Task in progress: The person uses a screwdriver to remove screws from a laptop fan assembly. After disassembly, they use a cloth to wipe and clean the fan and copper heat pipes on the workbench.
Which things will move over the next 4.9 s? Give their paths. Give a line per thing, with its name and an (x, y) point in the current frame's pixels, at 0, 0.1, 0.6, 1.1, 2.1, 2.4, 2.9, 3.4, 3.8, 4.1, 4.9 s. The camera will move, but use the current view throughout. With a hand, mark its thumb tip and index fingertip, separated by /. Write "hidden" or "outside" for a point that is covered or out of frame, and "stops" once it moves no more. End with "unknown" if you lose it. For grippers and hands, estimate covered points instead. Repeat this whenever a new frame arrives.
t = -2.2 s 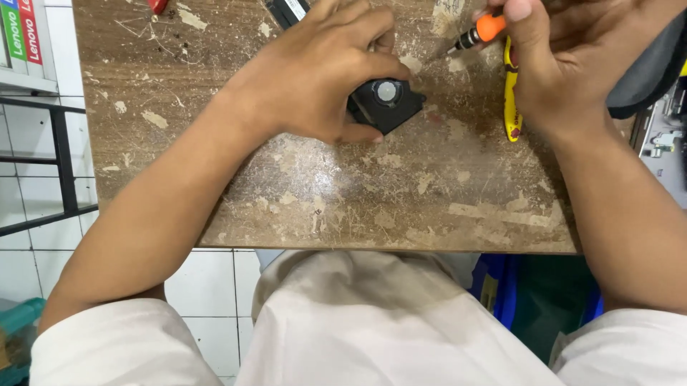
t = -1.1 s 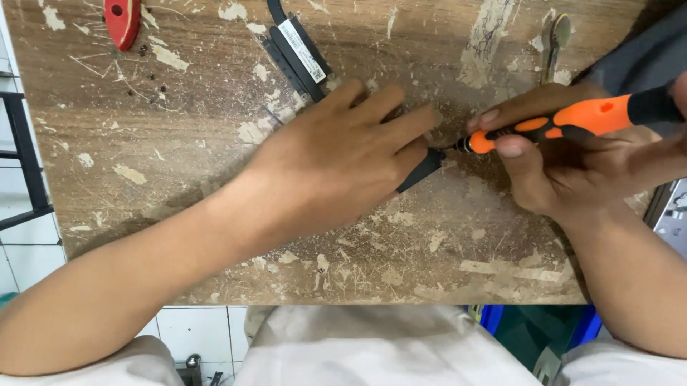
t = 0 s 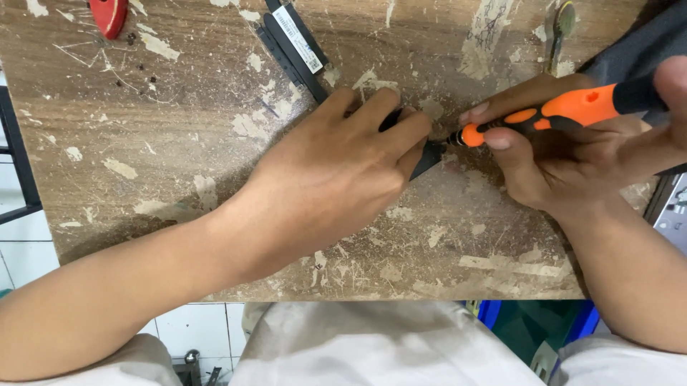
orange and black screwdriver: (558, 112) (556, 112) (547, 113) (514, 140) (592, 83) (607, 74) (602, 72) (598, 72) (600, 73) (596, 82) (560, 108)
black laptop dual-fan and heat pipe assembly: (295, 47) (295, 48) (295, 48) (295, 46) (287, 38) (284, 34) (283, 41) (284, 44) (287, 44) (283, 36) (293, 50)
left hand: (372, 169)/(388, 143) (372, 168)/(394, 141) (371, 166)/(401, 138) (378, 184)/(408, 129) (375, 187)/(448, 86) (373, 124)/(436, 85) (424, 134)/(432, 120) (425, 129)/(422, 129) (429, 130)/(425, 125) (409, 95)/(419, 96) (406, 136)/(404, 131)
right hand: (488, 136)/(653, 89) (486, 138)/(651, 90) (476, 133)/(630, 94) (506, 151)/(458, 131) (537, 96)/outside (539, 95)/outside (541, 93)/outside (539, 91)/outside (527, 91)/outside (522, 97)/outside (502, 122)/(674, 87)

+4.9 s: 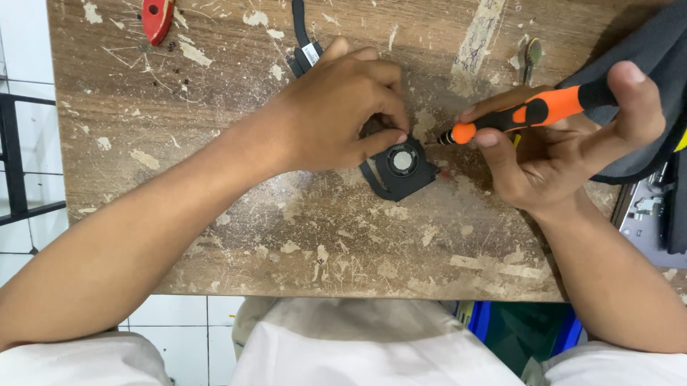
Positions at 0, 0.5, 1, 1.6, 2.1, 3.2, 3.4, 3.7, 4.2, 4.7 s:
orange and black screwdriver: (531, 113) (521, 114) (509, 132) (488, 167) (475, 170) (485, 165) (488, 166) (491, 160) (499, 162) (488, 170)
black laptop dual-fan and heat pipe assembly: (311, 66) (311, 69) (314, 71) (314, 72) (315, 73) (325, 80) stops
left hand: (405, 143)/(403, 140) (414, 139)/(402, 137) (402, 150)/(424, 153) (408, 155)/(425, 152) (405, 151)/(423, 152) (481, 203)/(498, 125) (475, 182)/(491, 127) (473, 177)/(524, 98) (471, 170)/(532, 102) (467, 176)/(522, 93)
right hand: (487, 129)/(606, 89) (476, 129)/(589, 92) (468, 146)/(563, 120) (458, 177)/(528, 166) (446, 183)/(501, 164) (452, 186)/(532, 149) (478, 181)/(525, 154) (486, 166)/(537, 144) (471, 172)/(546, 142) (460, 174)/(532, 150)

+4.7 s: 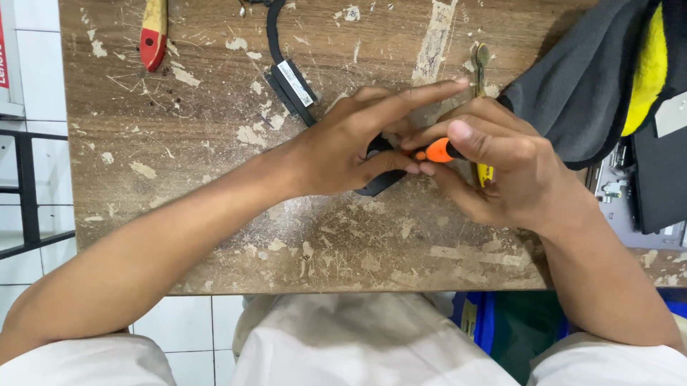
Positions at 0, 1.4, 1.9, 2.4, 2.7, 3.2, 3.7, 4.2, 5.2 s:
orange and black screwdriver: (438, 151) (434, 138) (432, 137) (422, 141) (422, 133) (423, 135) (428, 157) (422, 146) (428, 147)
left hand: (432, 165)/(462, 84) (375, 147)/(434, 92) (370, 144)/(433, 109) (377, 139)/(427, 114) (387, 138)/(428, 113) (406, 163)/(421, 110) (441, 167)/(463, 136) (431, 159)/(440, 136) (435, 151)/(449, 132)
right hand: (423, 162)/(456, 123) (409, 164)/(438, 120) (401, 161)/(433, 128) (409, 169)/(425, 115) (412, 163)/(433, 104) (405, 162)/(421, 113) (404, 169)/(423, 97) (411, 161)/(406, 154) (406, 158)/(415, 151)

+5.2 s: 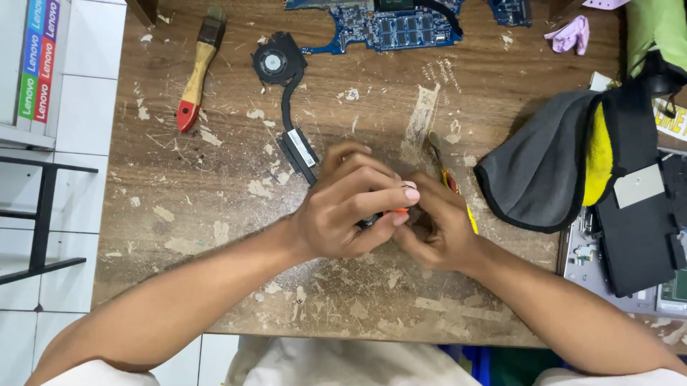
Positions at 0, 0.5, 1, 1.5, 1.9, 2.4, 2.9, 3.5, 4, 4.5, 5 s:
orange and black screwdriver: (401, 209) (401, 204) (411, 217) (417, 217) (407, 202) (411, 201) (407, 197) (399, 191) (403, 194) stops
left hand: (404, 216)/(414, 201) (406, 212)/(415, 194) (410, 222)/(420, 208) (411, 234)/(419, 204) (399, 211)/(416, 184) (408, 207)/(420, 187) (404, 210)/(421, 185) (403, 210)/(419, 177) (399, 210)/(423, 182) (402, 206)/(420, 179) (407, 208)/(420, 180)
right hand: (386, 216)/(395, 209) (386, 211)/(398, 204) (388, 226)/(399, 210) (393, 223)/(404, 212) (391, 210)/(402, 206) (403, 206)/(407, 207) (396, 207)/(399, 204) (397, 207)/(399, 194) (400, 204)/(395, 196) (398, 206)/(396, 204) (394, 209)/(395, 201)

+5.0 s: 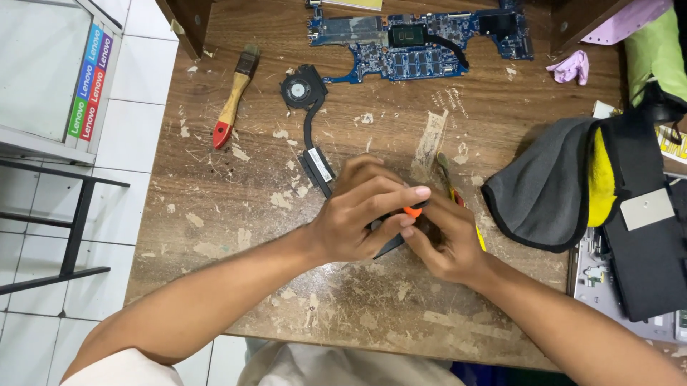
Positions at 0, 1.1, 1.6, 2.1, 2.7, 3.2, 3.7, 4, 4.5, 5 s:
orange and black screwdriver: (413, 211) (410, 214) (408, 212) (406, 213) (410, 212) (419, 224) (414, 227) (393, 230) (414, 218) (416, 234)
left hand: (413, 222)/(425, 196) (414, 226)/(425, 202) (406, 222)/(425, 198) (407, 234)/(422, 198) (389, 102)/(396, 68) unknown
right hand: (402, 225)/(403, 218) (400, 223)/(410, 217) (400, 223)/(399, 213) (404, 226)/(401, 209) (391, 231)/(421, 193) (409, 238)/(426, 214) (403, 236)/(413, 211) (392, 232)/(393, 216) (394, 235)/(416, 201) (422, 244)/(419, 244)

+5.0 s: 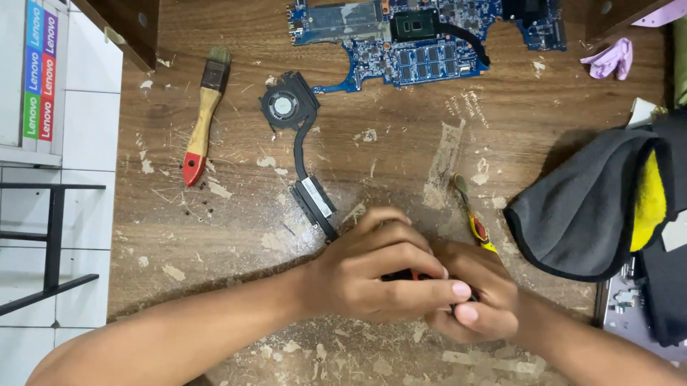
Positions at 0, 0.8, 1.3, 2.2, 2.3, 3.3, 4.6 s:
orange and black screwdriver: (440, 287) (436, 293) (448, 282) (508, 195) (508, 195) (490, 194) (504, 194)
black laptop dual-fan and heat pipe assembly: (313, 200) (313, 200) (313, 200) (309, 199) (308, 202) (314, 208) (419, 223)
left hand: (442, 300)/(461, 288) (436, 298)/(453, 284) (444, 276)/(459, 257) (400, 296)/(407, 241) (385, 325)/(412, 245) (385, 316)/(414, 278) (430, 380)/outside
right hand: (445, 293)/(439, 287) (449, 297)/(439, 290) (425, 260)/(467, 277) (477, 202)/(537, 146) (475, 205)/(529, 147) (476, 196)/(472, 177) (416, 280)/(410, 250)

